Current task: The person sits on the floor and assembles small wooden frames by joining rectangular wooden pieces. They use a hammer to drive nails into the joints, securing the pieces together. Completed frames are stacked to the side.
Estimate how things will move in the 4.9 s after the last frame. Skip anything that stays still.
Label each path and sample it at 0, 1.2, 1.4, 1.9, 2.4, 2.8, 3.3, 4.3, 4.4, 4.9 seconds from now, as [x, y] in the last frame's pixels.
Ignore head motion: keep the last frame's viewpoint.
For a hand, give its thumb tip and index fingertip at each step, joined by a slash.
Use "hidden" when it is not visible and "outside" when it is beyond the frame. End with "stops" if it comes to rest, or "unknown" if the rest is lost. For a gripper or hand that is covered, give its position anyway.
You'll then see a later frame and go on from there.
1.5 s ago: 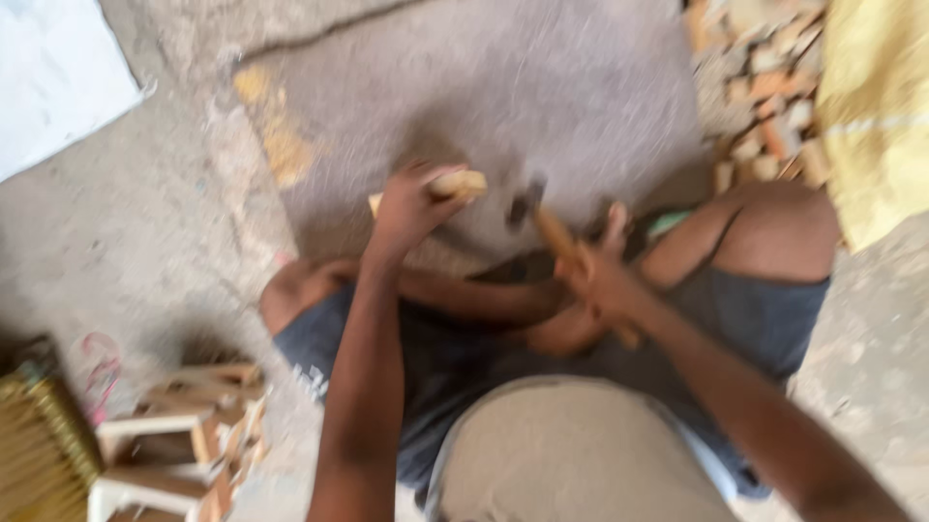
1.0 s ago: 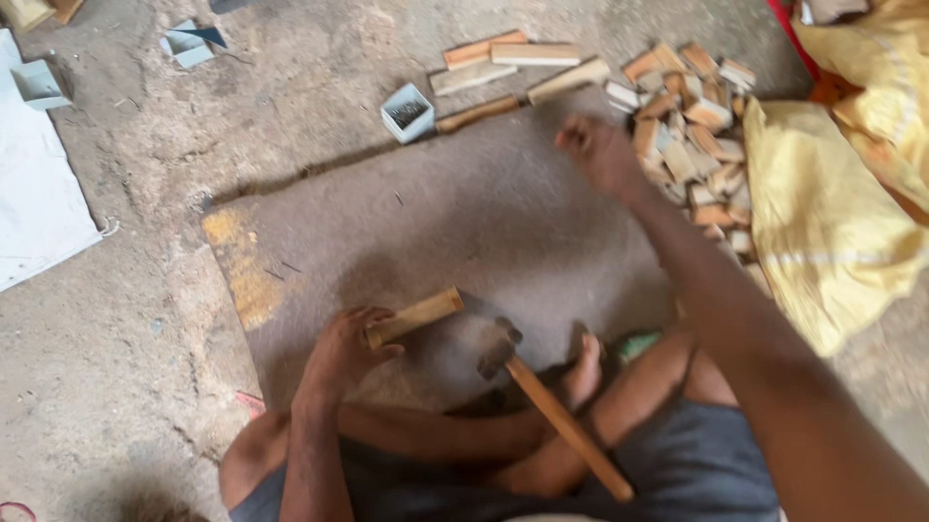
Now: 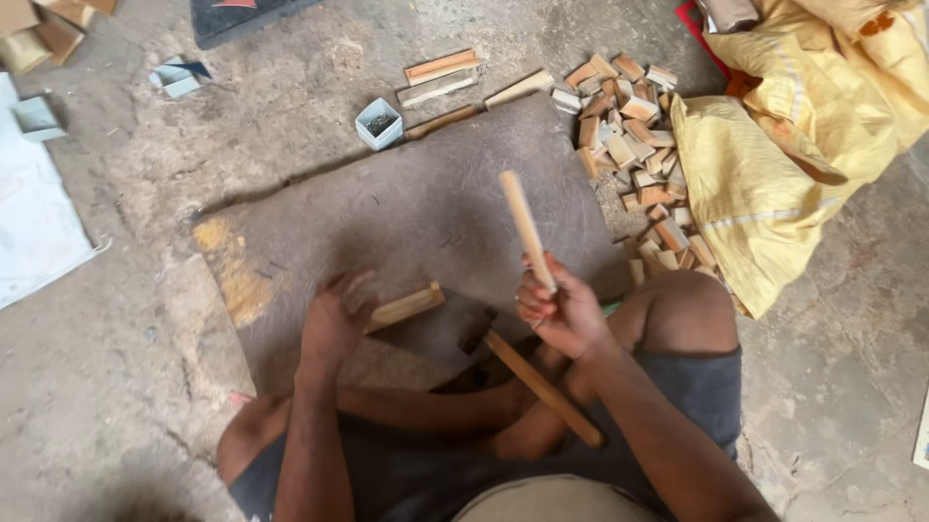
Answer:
hammer with wooden handle: [528, 376] [511, 384] [505, 383] [525, 346] [464, 311] [522, 344] [507, 315] [472, 305] [481, 327] [507, 348]
small wooden frame: [404, 307] [385, 329] [385, 330] [384, 329] [382, 335] [386, 314] [388, 319] [395, 324] [389, 326] [376, 327]
pale wooden slat: [527, 229] [401, 319] [400, 319] [396, 324] [390, 333] hidden hidden hidden hidden hidden
left hand: [380, 301]/[369, 276] [432, 317]/[420, 288] [431, 318]/[417, 288] [432, 319]/[415, 290] [431, 322]/[402, 266] [348, 306]/[333, 284] [428, 309]/[414, 282] [428, 312]/[415, 286] [430, 307]/[417, 277] [352, 329]/[346, 300]
right hand: [549, 255]/[527, 259] [484, 370]/[487, 338] [489, 381]/[502, 361] [507, 372]/[495, 339] [477, 336]/[485, 318] [513, 356]/[526, 360] [495, 325]/[498, 331] [495, 333]/[495, 308] [503, 342]/[502, 308] [500, 359]/[507, 346]

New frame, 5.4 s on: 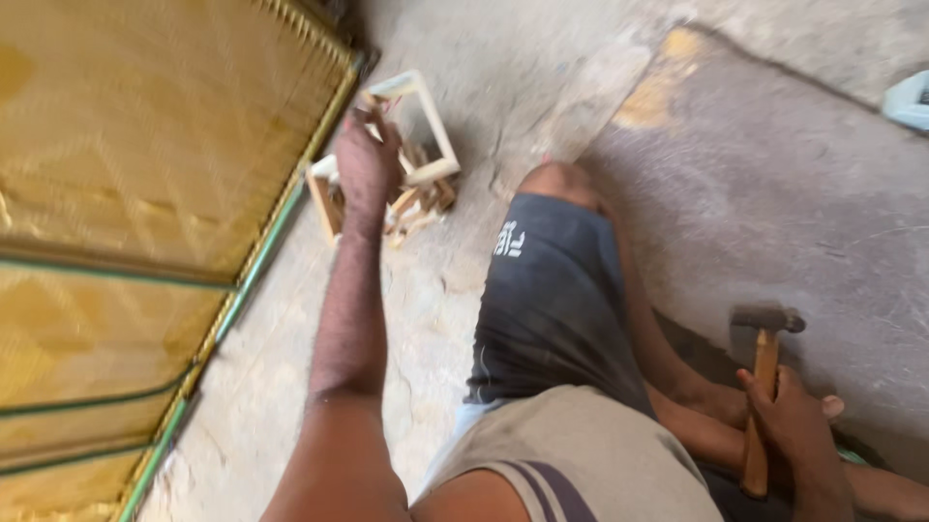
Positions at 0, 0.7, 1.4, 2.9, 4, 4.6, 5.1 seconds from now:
hammer with wooden handle: [764, 389] [765, 393] [781, 429] [760, 439] [760, 439] [760, 439] hidden
small wooden frame: [409, 130] [367, 181] [397, 182] stops
greyish wooden slat: hidden hidden hidden outside [731, 234] [726, 230] [749, 200]
short wooden block: hidden hidden hidden hidden hidden outside [786, 281]
left hand: [390, 128]/[376, 119] [356, 174]/[318, 174] [556, 159]/[546, 147] [780, 254]/[782, 244] [762, 179]/[778, 198] [766, 188]/[774, 186] [759, 143]/[802, 152]
right hand: [739, 376]/[769, 374] [748, 386]/[782, 381] [763, 425]/[766, 391] outside outside outside [769, 293]/[796, 269]

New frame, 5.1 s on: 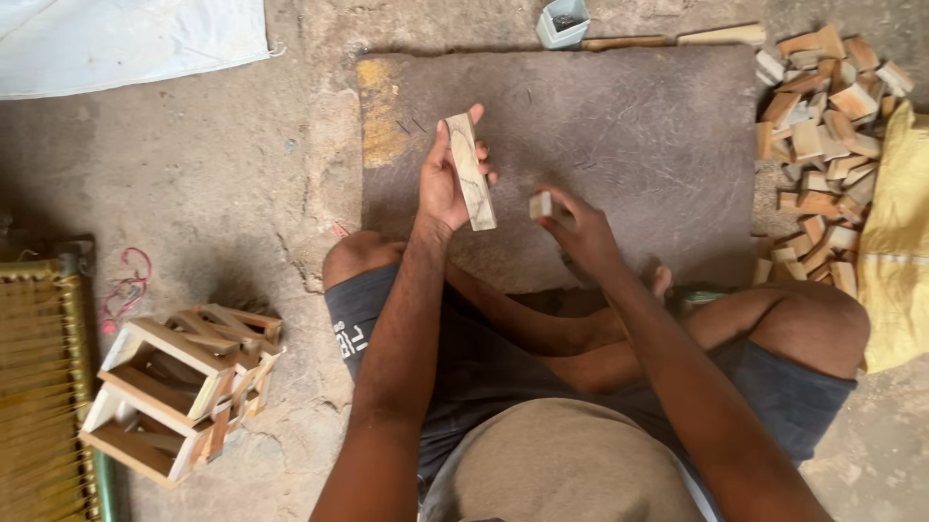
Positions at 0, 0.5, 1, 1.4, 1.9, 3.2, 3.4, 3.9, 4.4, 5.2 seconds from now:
hammer with wooden handle: hidden hidden hidden [594, 286] [572, 247] [605, 328] stops
greyish wooden slat: [470, 171] [476, 190] [482, 201] [480, 205] [478, 206] [485, 225] [490, 231] [500, 242] [501, 226] [459, 170]
short wooden block: [541, 206] [519, 192] [522, 201] hidden hidden [449, 182] [453, 192] [466, 198] [466, 188] [498, 211]
short wooden block: hidden hidden hidden hidden hidden hidden hidden hidden [790, 196] [600, 230]
left hand: [441, 128]/[476, 112] [519, 206]/[517, 172] [519, 213]/[519, 182] [520, 215]/[517, 186] [525, 215]/[514, 186] [442, 190]/[430, 194] [456, 200]/[440, 200] [475, 188]/[450, 181] [521, 239]/[529, 218] [443, 122]/[445, 99]
right hand: [538, 223]/[542, 192] [520, 209]/[521, 183] [523, 224]/[533, 183] [592, 300]/[603, 293] [584, 279]/[592, 264] [797, 257]/[815, 263] [789, 236]/[813, 242] [873, 231]/[889, 236] [827, 202]/[787, 178] [592, 251]/[591, 210]

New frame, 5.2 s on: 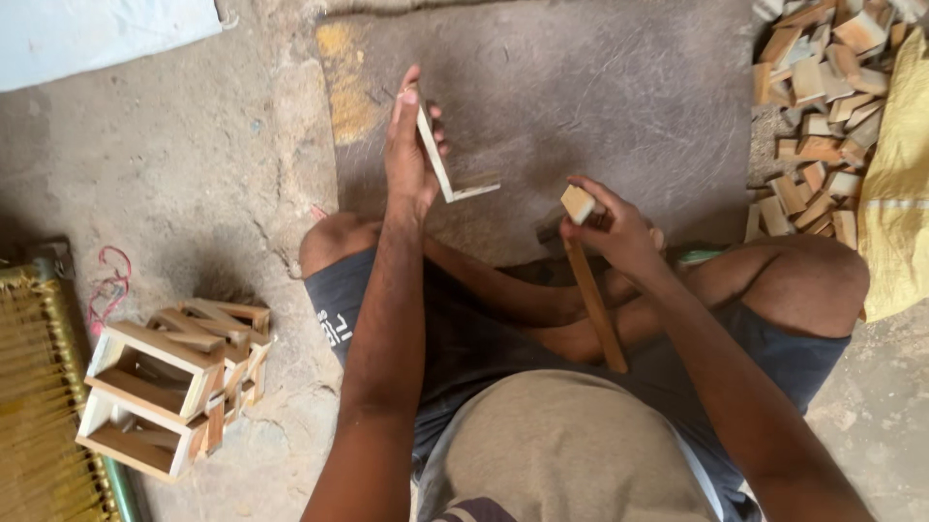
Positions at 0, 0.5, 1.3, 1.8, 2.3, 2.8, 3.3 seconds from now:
hammer with wooden handle: [589, 290] [589, 290] [589, 290] [576, 237] [591, 198] [598, 275] [598, 275]
greyish wooden slat: [433, 148] [469, 177] [478, 182] [475, 184] [486, 183] [482, 181] [492, 175]
short wooden block: [475, 188] hidden hidden hidden hidden [441, 184] [449, 181]
short wooden block: [578, 203] [517, 180] [523, 182] [523, 180] [524, 178] [525, 175] [534, 170]
left hand: [412, 100]/[415, 74] [514, 191]/[512, 154] [515, 196]/[514, 167] [516, 191]/[509, 169] [528, 197]/[523, 152] [465, 193]/[458, 159] [467, 141]/[460, 121]
right hand: [568, 225]/[568, 183] [514, 200]/[516, 171] [546, 234]/[568, 204] [590, 250]/[604, 226] [586, 229]/[597, 226] [601, 178]/[608, 165] outside

